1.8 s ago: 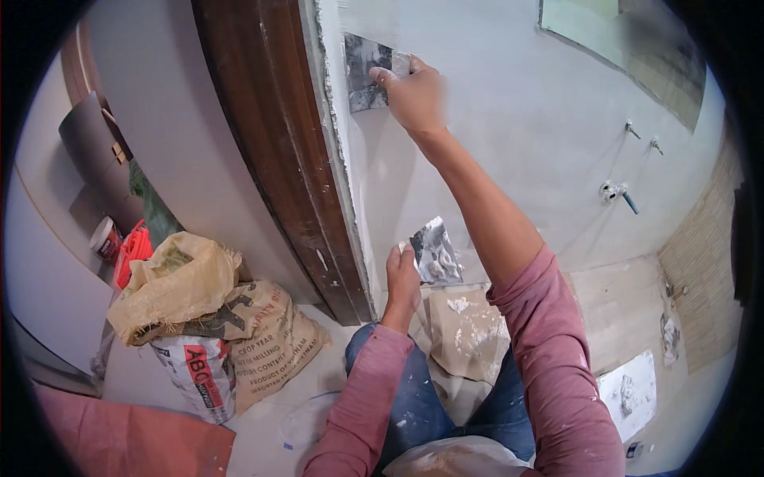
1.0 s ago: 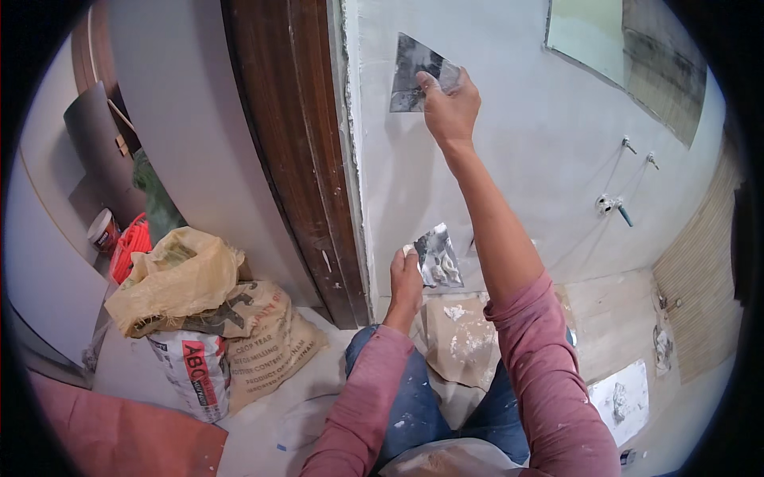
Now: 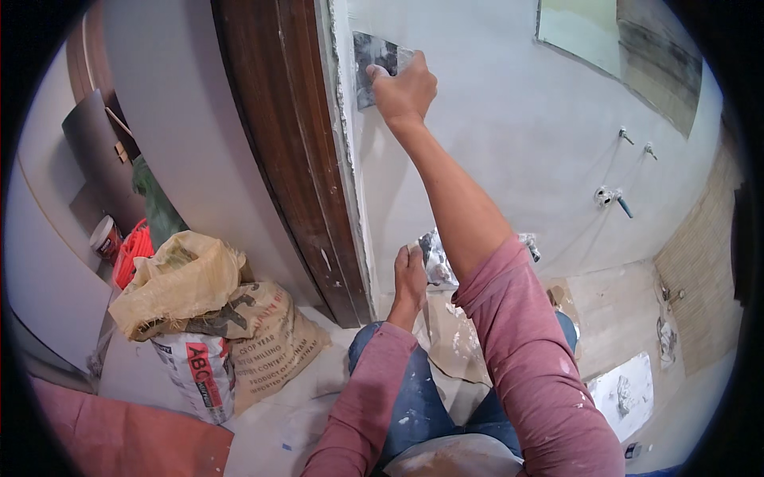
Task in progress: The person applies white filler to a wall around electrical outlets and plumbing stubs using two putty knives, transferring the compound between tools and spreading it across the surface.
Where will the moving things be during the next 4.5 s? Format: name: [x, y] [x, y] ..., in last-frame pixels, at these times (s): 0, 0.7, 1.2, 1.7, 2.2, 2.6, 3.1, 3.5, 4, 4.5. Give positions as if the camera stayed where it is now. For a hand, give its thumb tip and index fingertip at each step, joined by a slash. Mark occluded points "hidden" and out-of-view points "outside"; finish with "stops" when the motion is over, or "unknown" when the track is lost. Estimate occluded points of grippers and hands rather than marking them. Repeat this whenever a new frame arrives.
dark steel putty knife: [375, 64] [379, 44] [425, 27] [374, 6] outside outside outside [381, 4] [396, 10] [398, 32]
right hand: [375, 70]/[402, 67] [370, 47]/[400, 43] [412, 29]/[449, 31] [371, 2]/outside outside outside outside outside [398, 5]/[435, 4] [392, 30]/[429, 30]

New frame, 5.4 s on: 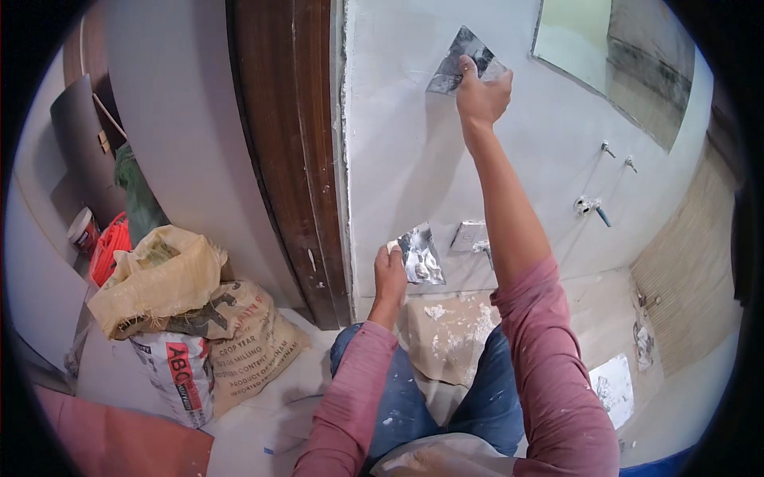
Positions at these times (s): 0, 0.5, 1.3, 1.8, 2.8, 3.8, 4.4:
dark steel putty knife: [462, 61] [374, 90] [450, 91] [371, 94] [382, 57] [441, 27] [480, 233]
shiny filler-covered putty knife: [419, 256] [418, 258] [420, 258] [413, 262] [418, 259] [416, 258] [451, 266]
left hand: [396, 246]/[403, 248] [398, 248]/[405, 249] [399, 246]/[406, 248] [398, 249]/[400, 244] [395, 248]/[401, 248] [390, 248]/[398, 250] [430, 255]/[438, 250]
right hand: [451, 57]/[481, 68] [367, 87]/[397, 91] [447, 86]/[473, 100] [368, 90]/[400, 93] [382, 52]/[416, 55] [439, 18]/[474, 26] [489, 214]/[475, 216]

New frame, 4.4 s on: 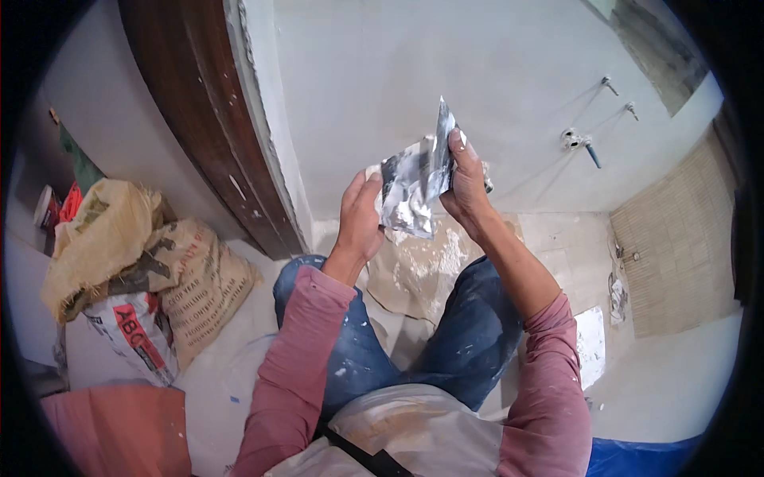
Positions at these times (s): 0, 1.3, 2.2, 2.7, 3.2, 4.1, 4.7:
dark steel putty knife: [444, 149] [452, 176] [311, 31] [298, 26] [373, 27] [353, 5] [304, 24]
shiny filler-covered putty knife: [406, 188] [408, 189] [310, 170] [318, 168] [307, 170] [317, 167] [319, 167]
left hand: [378, 174]/[390, 169] [386, 174]/[392, 167] [277, 182]/[282, 171] [286, 180]/[293, 171] [275, 181]/[282, 171] [285, 178]/[292, 169] [284, 179]/[290, 169]
right hand: [456, 127]/[438, 128] [454, 176]/[468, 158] [307, 41]/[333, 33] [296, 33]/[335, 19] [363, 32]/[395, 28] [349, 8]/outside [299, 24]/[322, 23]

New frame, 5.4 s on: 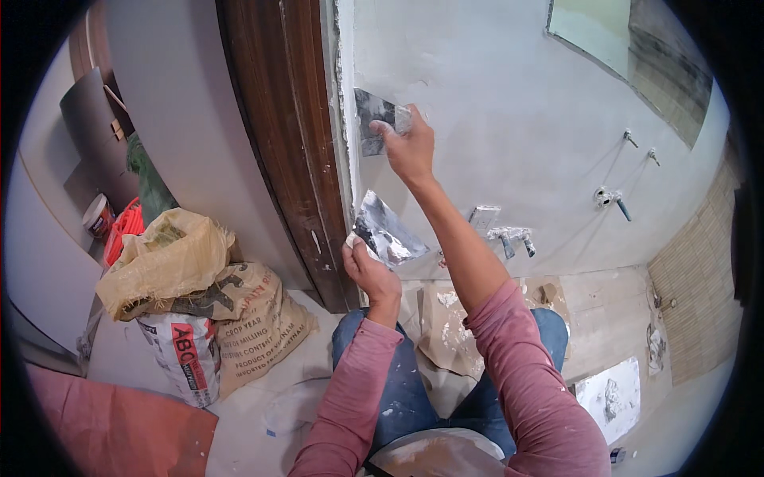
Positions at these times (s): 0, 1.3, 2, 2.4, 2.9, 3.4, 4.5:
dark steel putty knife: [378, 120] [384, 132] [374, 108] [391, 105] [388, 92] [410, 134] [397, 163]
right hand: [375, 123]/[395, 123] [379, 135]/[402, 134] [380, 110]/[400, 109] [388, 106]/[407, 107] [385, 91]/[410, 92] [408, 133]/[425, 131] [402, 164]/[416, 158]

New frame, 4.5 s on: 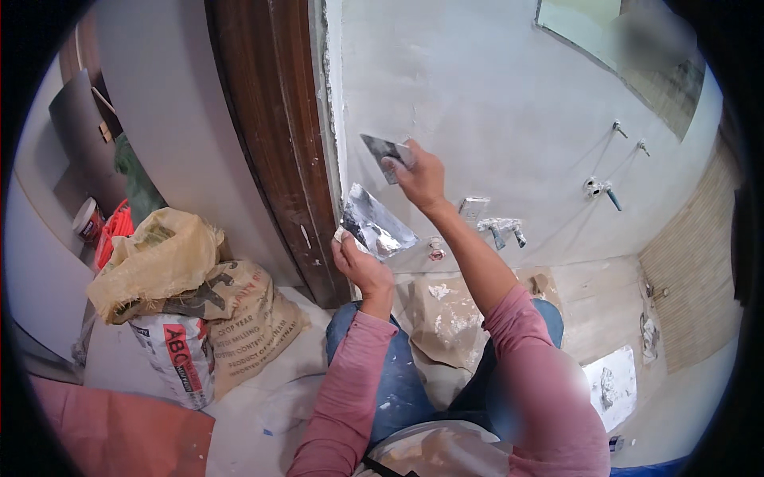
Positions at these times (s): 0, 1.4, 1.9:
dark steel putty knife: [387, 155] [371, 177] [401, 165]
right hand: [391, 156]/[406, 150] [369, 186]/[376, 183] [397, 167]/[411, 165]

